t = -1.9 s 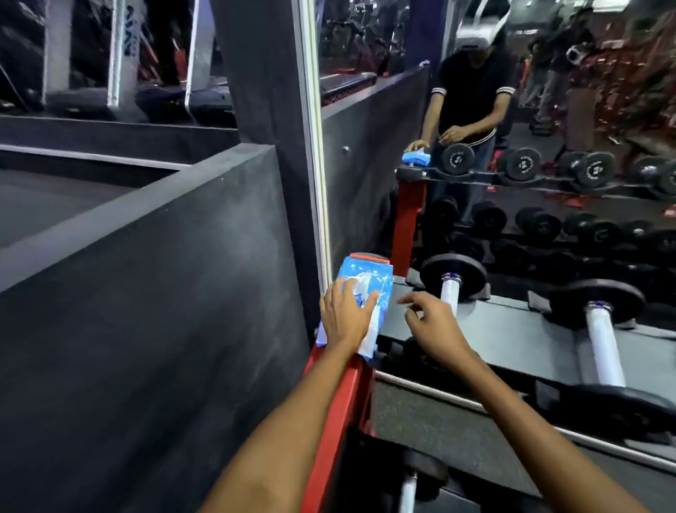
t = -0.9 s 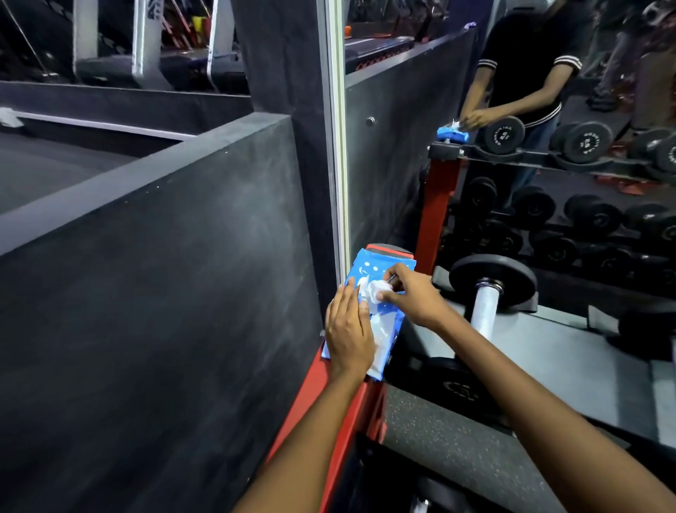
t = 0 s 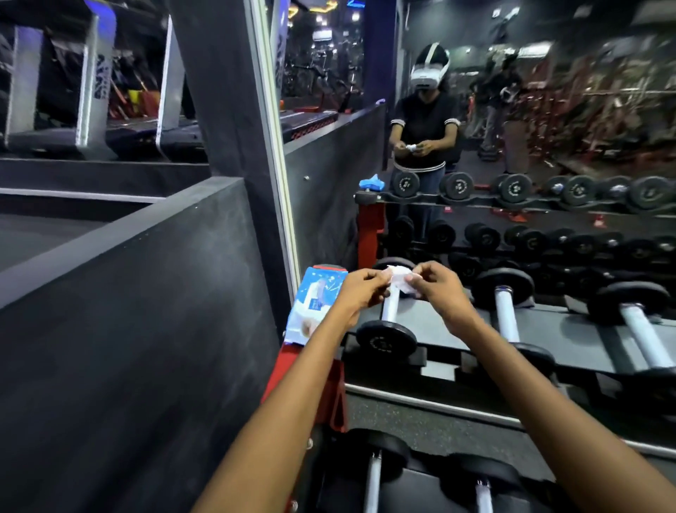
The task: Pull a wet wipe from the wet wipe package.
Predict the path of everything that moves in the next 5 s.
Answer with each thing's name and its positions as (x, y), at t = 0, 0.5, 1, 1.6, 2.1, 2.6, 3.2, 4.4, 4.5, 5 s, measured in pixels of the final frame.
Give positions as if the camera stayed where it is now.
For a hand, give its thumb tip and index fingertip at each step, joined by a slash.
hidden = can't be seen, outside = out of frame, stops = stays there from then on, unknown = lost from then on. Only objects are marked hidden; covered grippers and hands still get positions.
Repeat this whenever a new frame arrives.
white wet wipe: (401, 279) (427, 317) (407, 326) (414, 332) (409, 330) (409, 330) (403, 335) (423, 330) (422, 301) (415, 306)
left hand: (388, 277)/(390, 282) (412, 314)/(417, 314) (394, 297)/(398, 295) (396, 331)/(407, 335) (380, 311)/(397, 313) (387, 318)/(395, 320) (379, 336)/(377, 316) (387, 328)/(385, 314) (381, 309)/(368, 276) (382, 297)/(366, 267)
right hand: (409, 278)/(416, 279) (429, 311)/(430, 299) (420, 329)/(412, 336) (447, 300)/(441, 308) (433, 337)/(431, 318) (429, 318)/(427, 305) (422, 326)/(424, 350) (458, 328)/(453, 307) (461, 314)/(467, 280) (452, 301)/(459, 277)

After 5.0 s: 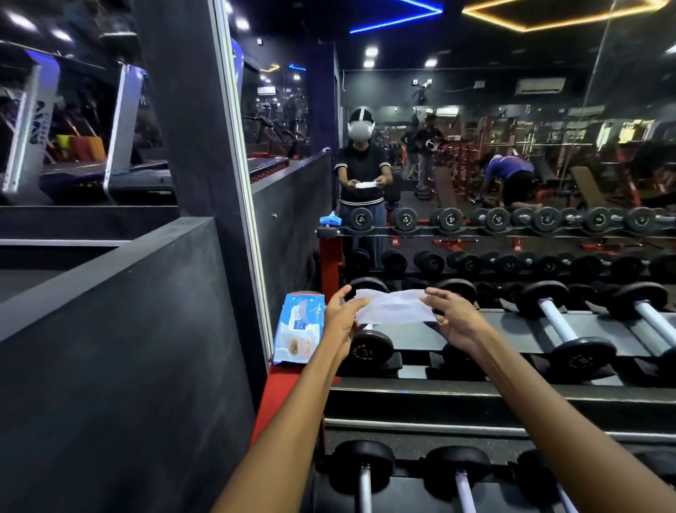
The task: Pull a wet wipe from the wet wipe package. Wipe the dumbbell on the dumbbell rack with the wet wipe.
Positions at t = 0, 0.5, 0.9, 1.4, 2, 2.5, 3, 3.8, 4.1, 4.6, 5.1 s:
white wet wipe: (394, 307) (394, 305) (410, 329) (402, 329) (396, 319) (386, 334) (385, 326) (390, 331) (377, 337) (373, 339) (375, 330)
left hand: (366, 303)/(350, 281) (354, 305)/(363, 297) (385, 309)/(381, 284) (392, 320)/(394, 316) (387, 318)/(385, 307) (369, 330)/(376, 328) (339, 324)/(335, 313) (360, 314)/(340, 302) (356, 315)/(339, 300) stops
right hand: (422, 299)/(424, 280) (428, 302)/(416, 293) (402, 317)/(399, 325) (408, 318)/(400, 314) (404, 306)/(400, 304) (399, 330)/(391, 325) (386, 328)/(382, 323) (390, 333)/(384, 327) (377, 343)/(366, 340) (376, 343)/(367, 345) (373, 329)/(371, 327)

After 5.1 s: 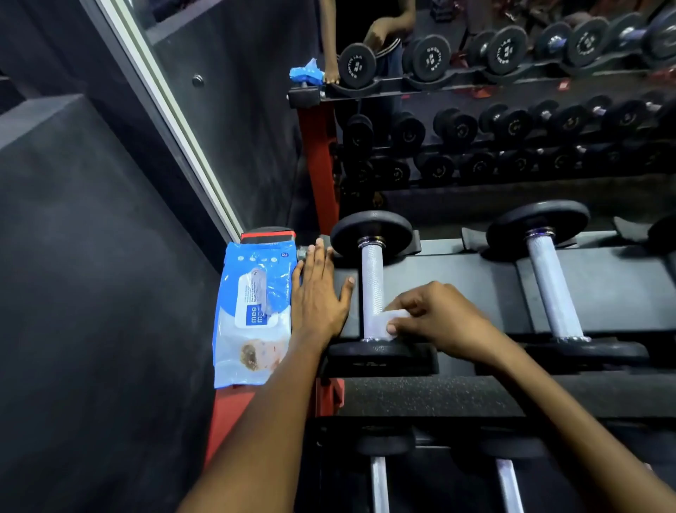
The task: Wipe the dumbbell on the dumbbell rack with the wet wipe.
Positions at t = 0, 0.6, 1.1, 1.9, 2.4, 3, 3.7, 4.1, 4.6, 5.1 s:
white wet wipe: (391, 323) (380, 335) (419, 318) (360, 324) (388, 322) (396, 323) (395, 296) (391, 326) (377, 283) (369, 254)
right hand: (387, 321)/(383, 314) (385, 331)/(355, 331) (419, 315)/(398, 315) (393, 343)/(360, 330) (380, 329)/(364, 320) (396, 324)/(382, 323) (394, 302)/(389, 300) (390, 325)/(381, 321) (386, 289)/(374, 287) (393, 267)/(369, 260)

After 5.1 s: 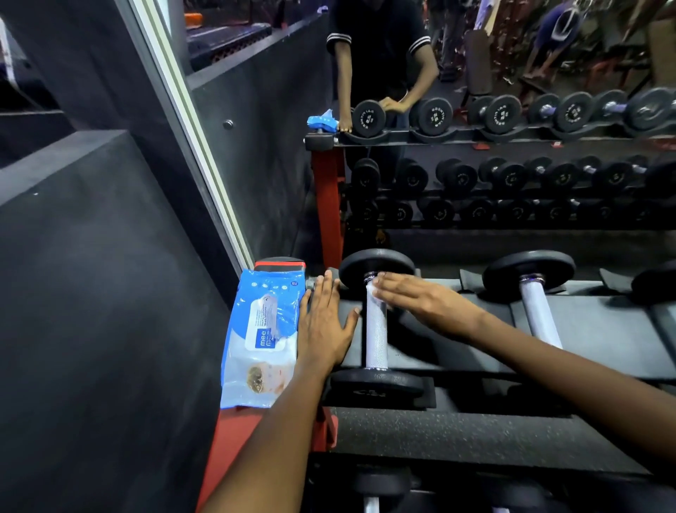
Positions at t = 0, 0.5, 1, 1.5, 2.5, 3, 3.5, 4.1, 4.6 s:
white wet wipe: (374, 289) (365, 356) hidden hidden (372, 282) (380, 279) (394, 294) (391, 304) (394, 294)
left hand: (356, 307)/(334, 276) (355, 307)/(334, 275) (352, 307)/(334, 277) (346, 306)/(334, 276) (346, 305)/(333, 280) (346, 305)/(333, 274) (348, 303)/(333, 265) (373, 280)/(368, 237) (376, 302)/(372, 242)
right hand: (395, 302)/(374, 294) (381, 350)/(361, 346) (371, 313)/(369, 315) (359, 358)/(351, 362) (397, 284)/(374, 281) (403, 292)/(378, 279) (401, 303)/(386, 282) (390, 306)/(377, 300) (396, 293)/(393, 287)

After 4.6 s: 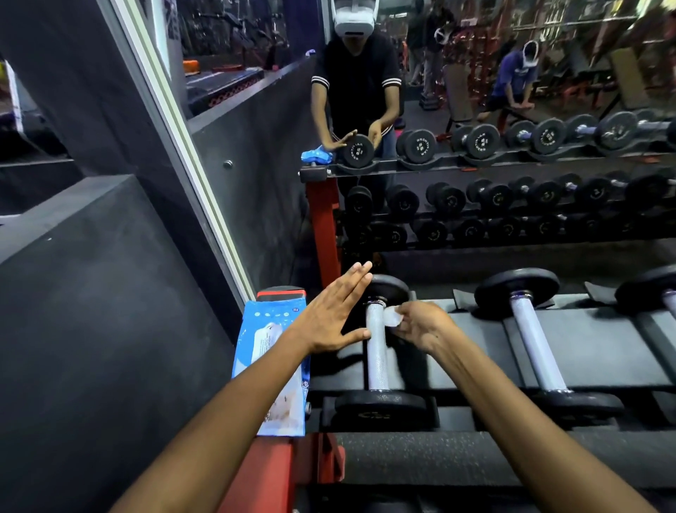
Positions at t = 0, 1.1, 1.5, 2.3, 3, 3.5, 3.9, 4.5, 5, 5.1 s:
white wet wipe: (392, 316) (386, 297) hidden hidden (386, 311) (422, 336) (523, 334) (576, 349) (570, 384) (566, 382)
left hand: (375, 325)/(368, 268) (342, 331)/(321, 303) (349, 347)/(344, 333) (348, 342)/(339, 323) (353, 346)/(342, 325) (354, 339)/(341, 311) (425, 320)/(413, 297) (489, 336)/(453, 304) stops
right hand: (394, 315)/(390, 310) (399, 295)/(380, 288) (376, 329)/(378, 331) (397, 309)/(390, 319) (367, 302)/(367, 304) (430, 342)/(425, 333) (522, 323)/(525, 323) (573, 348)/(578, 344) (573, 387)/(550, 385) (568, 387)/(546, 387)

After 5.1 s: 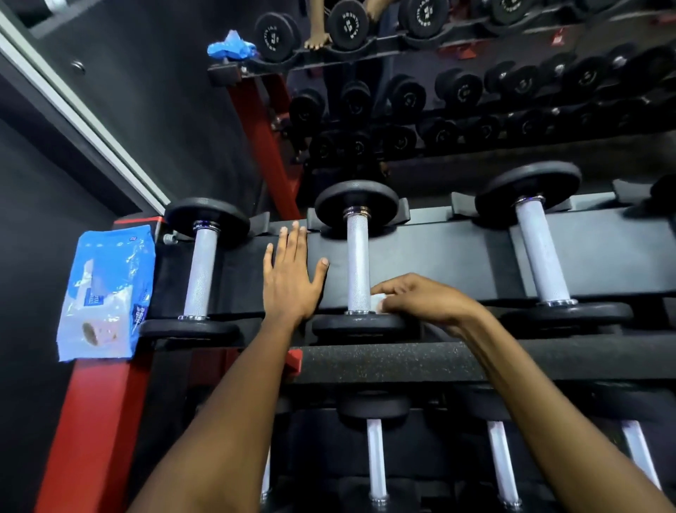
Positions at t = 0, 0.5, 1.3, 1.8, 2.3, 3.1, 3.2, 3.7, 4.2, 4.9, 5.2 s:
white wet wipe: (379, 303) (386, 305) (321, 297) (363, 312) (395, 286) (385, 300) (371, 273) (355, 288) (338, 306) (345, 304) hidden
right hand: (377, 308)/(361, 308) (390, 306)/(370, 307) (323, 288)/(310, 288) (363, 301)/(342, 303) (389, 288)/(376, 286) (380, 294)/(372, 292) (379, 266)/(364, 263) (336, 301)/(338, 297) (342, 292)/(330, 300) (364, 281)/(351, 281) (358, 298)/(347, 304)

